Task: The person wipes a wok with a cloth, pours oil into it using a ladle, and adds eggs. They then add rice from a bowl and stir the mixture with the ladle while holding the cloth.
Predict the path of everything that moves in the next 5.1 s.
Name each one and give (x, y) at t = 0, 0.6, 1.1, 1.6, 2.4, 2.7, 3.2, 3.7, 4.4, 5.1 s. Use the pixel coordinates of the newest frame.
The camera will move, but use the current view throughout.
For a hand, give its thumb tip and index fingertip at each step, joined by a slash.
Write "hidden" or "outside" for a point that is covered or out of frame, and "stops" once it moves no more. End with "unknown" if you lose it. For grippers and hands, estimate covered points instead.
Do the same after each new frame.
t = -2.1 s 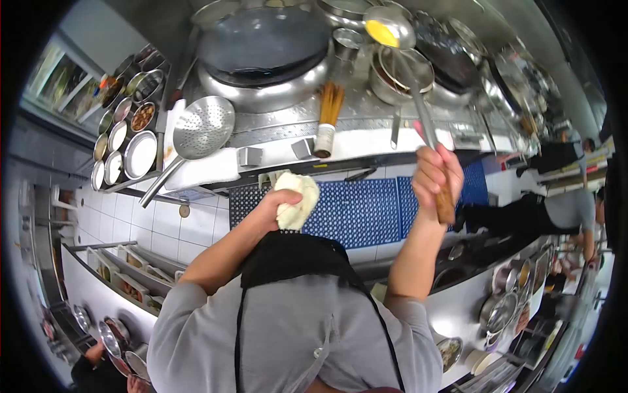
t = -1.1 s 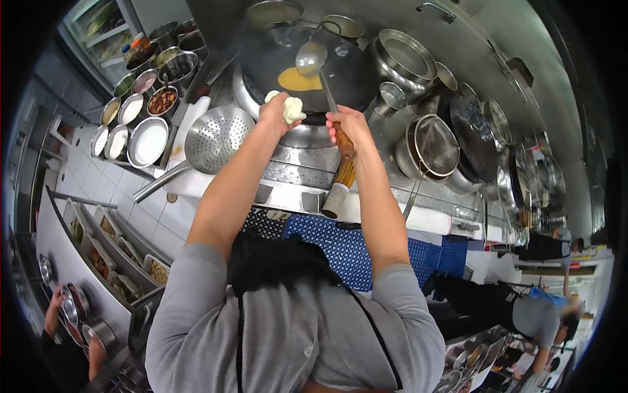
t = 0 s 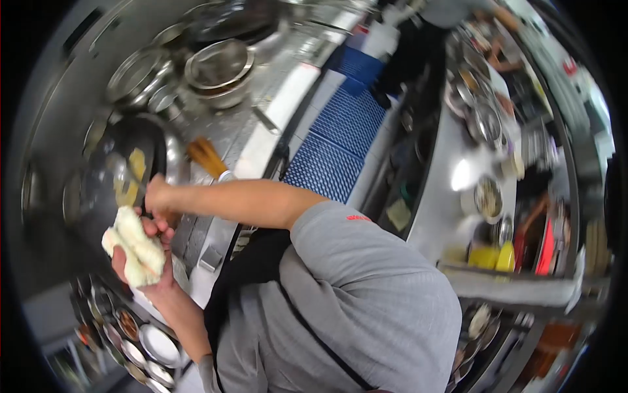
steel ladle with wooden handle: (137, 185) (130, 190) (138, 185) (135, 188) (127, 188) (132, 175) (146, 186) (110, 173) (134, 178) (154, 187)
white folded cloth: (135, 247) (165, 264) (148, 251) (141, 210) (140, 213) (139, 213) (136, 217) (143, 226) (142, 212) (142, 215)
black wok: (120, 182) (120, 182) (120, 182) (120, 181) (116, 182) (117, 184) (119, 191) (111, 193) (117, 185) (114, 183)
yellow scrambled egg: (130, 177) (121, 199) (114, 204) (124, 191) (121, 201) (116, 194) (113, 197) (104, 183) (125, 187) (127, 178)
left hand: (113, 251)/(136, 206) (146, 269)/(165, 234) (130, 252)/(139, 243) (129, 211)/(132, 202) (128, 213)/(133, 206) (127, 214)/(132, 208) (121, 218)/(126, 208) (130, 227)/(134, 220) (131, 211)/(135, 207) (131, 211)/(135, 208)
right hand: (145, 199)/(148, 204) (136, 193)/(141, 194) (149, 206)/(149, 200) (150, 196)/(148, 184) (139, 195)/(138, 183) (161, 184)/(147, 168) (175, 172)/(155, 167) (149, 184)/(123, 167) (147, 184)/(146, 172) (200, 188)/(217, 200)

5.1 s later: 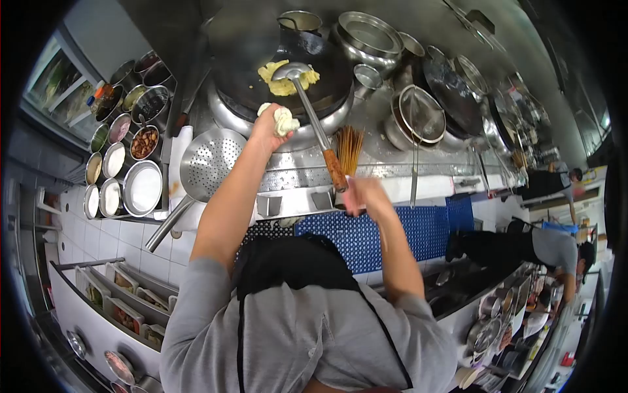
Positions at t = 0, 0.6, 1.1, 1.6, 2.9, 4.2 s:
steel ladle with wooden handle: (312, 120) (312, 120) (312, 120) (321, 119) (322, 97) (369, 184)
white folded cloth: (283, 120) (281, 124) (286, 121) (289, 114) (292, 123) (329, 231)
left hand: (281, 107)/(285, 110) (280, 108)/(286, 115) (283, 108)/(287, 111) (281, 102)/(285, 104) (282, 105)/(288, 107) (333, 237)/(331, 230)
right hand: (351, 175)/(347, 195) (338, 198)/(335, 196) (381, 189)/(367, 201) (336, 158)/(339, 132) (331, 117)/(331, 119) (386, 268)/(390, 263)

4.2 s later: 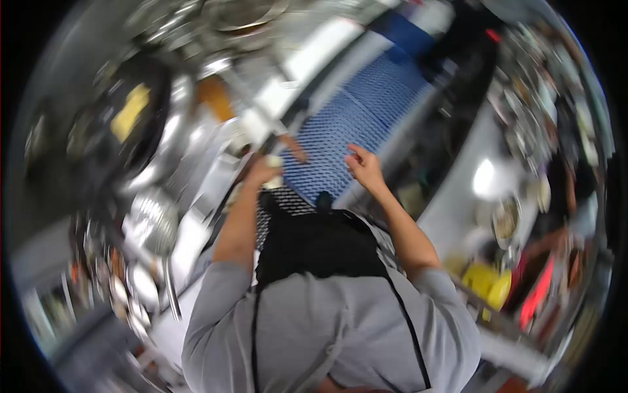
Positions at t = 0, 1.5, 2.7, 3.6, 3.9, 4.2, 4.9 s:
steel ladle with wooden handle: (253, 106) (253, 106) (253, 106) (253, 106) (253, 106) (246, 101) (99, 115)
white folded cloth: (274, 171) (241, 240) (233, 279) (156, 160) (164, 164) (161, 164) (154, 161)
steel rice bowl: (506, 220) (395, 48) (115, 92) (497, 166) (500, 177) (500, 177) hidden
left hand: (281, 173)/(276, 168) (246, 237)/(241, 240) (234, 275)/(236, 276) (164, 154)/(145, 143) (169, 160)/(149, 147) (164, 167)/(147, 157) (160, 169)/(143, 159)
right hand: (347, 157)/(350, 147) (419, 88)/(413, 80) (137, 81)/(135, 77) (489, 170)/(487, 172) (429, 129)/(417, 130) (265, 143)/(270, 118) (65, 114)/(67, 110)

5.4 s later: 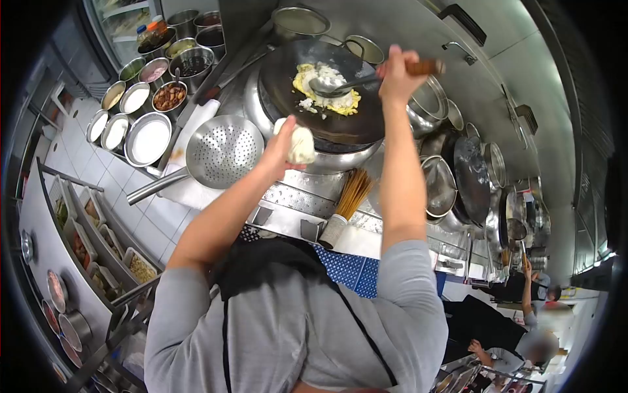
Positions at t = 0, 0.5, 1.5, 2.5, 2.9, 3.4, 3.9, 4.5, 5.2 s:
steel ladle with wooden handle: (367, 80) (388, 73) (378, 82) (359, 77) (346, 72) (379, 90) (369, 99) (396, 77) (361, 79)
white folded cloth: (299, 144) (306, 141) (304, 162) (302, 136) (304, 137) (304, 139) (302, 142) (284, 182) (297, 133)
black wok: (322, 91) (326, 93) (330, 96) (318, 92) (320, 94) (330, 94) (323, 101) (324, 105) (322, 89)
yellow scrambled egg: (326, 90) (326, 95) (337, 93) (322, 95) (326, 98) (327, 90) (311, 109) (347, 78) (320, 91)
left hand: (296, 119)/(306, 133) (309, 125)/(311, 131) (304, 148)/(309, 149) (306, 124)/(308, 129) (307, 125)/(310, 129) (308, 124)/(309, 129) (301, 124)/(309, 129) (289, 166)/(295, 166) (301, 122)/(302, 127)
right hand: (392, 48)/(398, 62) (419, 26)/(423, 40) (411, 26)/(418, 41) (378, 44)/(384, 59) (364, 36)/(370, 52) (423, 39)/(423, 56) (421, 42)/(426, 64) (445, 36)/(443, 52) (388, 34)/(390, 52)

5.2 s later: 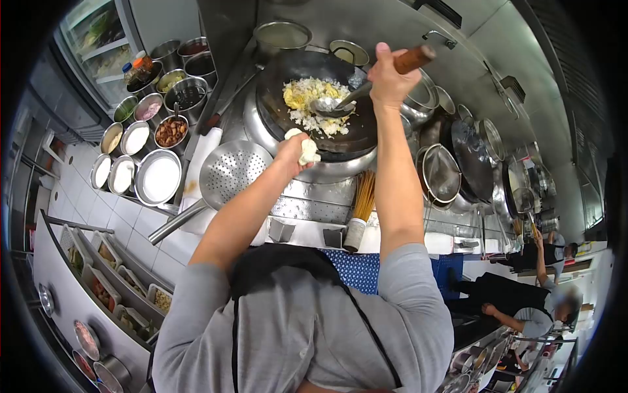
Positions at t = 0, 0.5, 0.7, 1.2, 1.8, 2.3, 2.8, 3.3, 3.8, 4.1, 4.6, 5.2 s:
steel ladle with wooden handle: (361, 90) (329, 88) (363, 86) (371, 105) (386, 83) (399, 96) (368, 88) (332, 89) (351, 89) (346, 93) (387, 99) (381, 80)
white folded cloth: (307, 149) (307, 151) (307, 150) (311, 147) (305, 203) (311, 163) (308, 151) (309, 152) (310, 152) (310, 151) (311, 152) (297, 196)
black wok: (318, 100) (314, 101) (319, 102) (317, 106) (322, 128) (329, 111) (320, 102) (321, 103) (315, 103) (313, 103) (318, 101) (324, 119)
yellow scrambled egg: (316, 102) (313, 105) (317, 106) (318, 110) (332, 103) (333, 97) (324, 107) (318, 109) (314, 108) (311, 107) (312, 104) (333, 103)
left hand: (308, 138)/(311, 142) (308, 137)/(312, 142) (311, 135)/(311, 141) (310, 130)/(311, 136) (308, 186)/(311, 182) (311, 150)/(314, 152) (311, 141)/(311, 143) (311, 141)/(312, 144) (313, 142)/(314, 147) (313, 140)/(313, 144) (313, 138)/(314, 142) (300, 184)/(303, 179)
right hand: (383, 46)/(387, 63) (344, 64)/(352, 80) (385, 35)/(391, 54) (404, 83)/(403, 96) (426, 7)/(430, 17) (436, 19)/(445, 33) (390, 46)/(397, 63) (347, 63)/(356, 77) (376, 47)/(381, 62) (365, 62)/(374, 76) (423, 66)/(424, 78) (429, 27)/(432, 36)

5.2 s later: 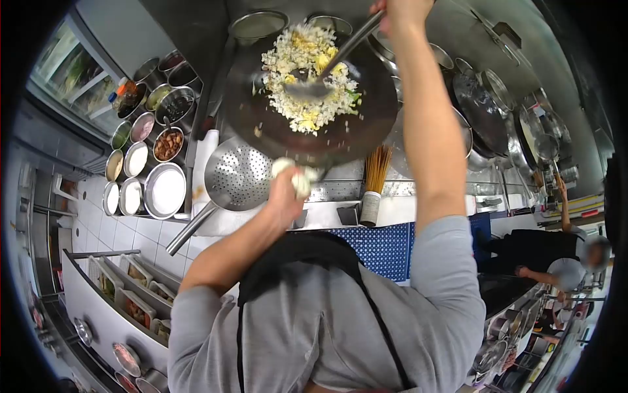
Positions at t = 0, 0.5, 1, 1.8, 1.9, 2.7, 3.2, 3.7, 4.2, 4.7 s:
steel ladle with wooden handle: (353, 42) (371, 53) (340, 62) (326, 59) (318, 75) (340, 59) (320, 44) (316, 55) (345, 58) (342, 72)
white folded cloth: (299, 180) (310, 169) (304, 131) (325, 156) (325, 157) (325, 157) (325, 157) (324, 160) (306, 162) (310, 128)
black wok: (310, 96) (313, 96) (301, 80) (290, 80) (285, 82) (286, 83) (289, 81) (289, 82) (287, 77) (296, 81)
yellow scrambled egg: (309, 79) (313, 62) (302, 88) (288, 87) (290, 87) (293, 85) (295, 89) (299, 91) (290, 89) (296, 88)
left hand: (299, 167)/(302, 162) (303, 153)/(307, 151) (303, 119)/(305, 123) (324, 166)/(320, 143) (322, 167)/(320, 144) (321, 167)/(318, 147) (321, 166)/(318, 146) (321, 171)/(319, 148) (317, 171)/(307, 151) (306, 114)/(310, 119)
right hand: outside outside (345, 15)/(358, 27) (335, 0)/(356, 15) (333, 30)/(348, 46) (355, 14)/(364, 23) (333, 9)/(344, 24) (314, 11)/(324, 22) (355, 2)/(368, 20) (363, 36)/(372, 46)

